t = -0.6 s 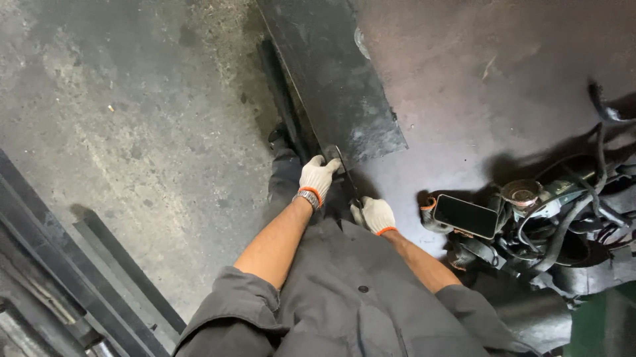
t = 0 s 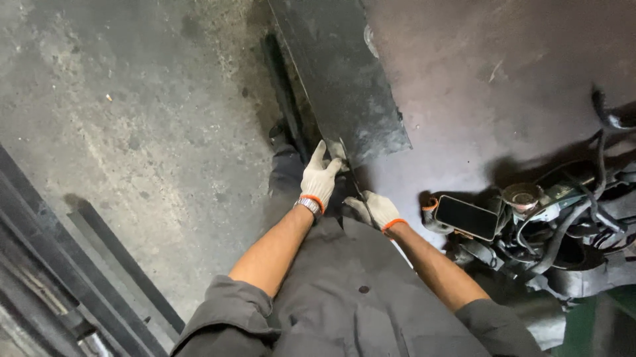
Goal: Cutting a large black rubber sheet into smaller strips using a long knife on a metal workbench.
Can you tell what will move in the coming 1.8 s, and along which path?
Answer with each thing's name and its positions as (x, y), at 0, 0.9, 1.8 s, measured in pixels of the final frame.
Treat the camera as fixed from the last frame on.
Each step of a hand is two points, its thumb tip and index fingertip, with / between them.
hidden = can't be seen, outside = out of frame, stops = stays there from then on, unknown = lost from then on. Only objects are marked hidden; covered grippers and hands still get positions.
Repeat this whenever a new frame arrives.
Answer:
long knife: (354, 178) (350, 175) (348, 153)
right hand: (348, 199)/(363, 205) (349, 196)/(359, 200) (352, 176)/(356, 178)

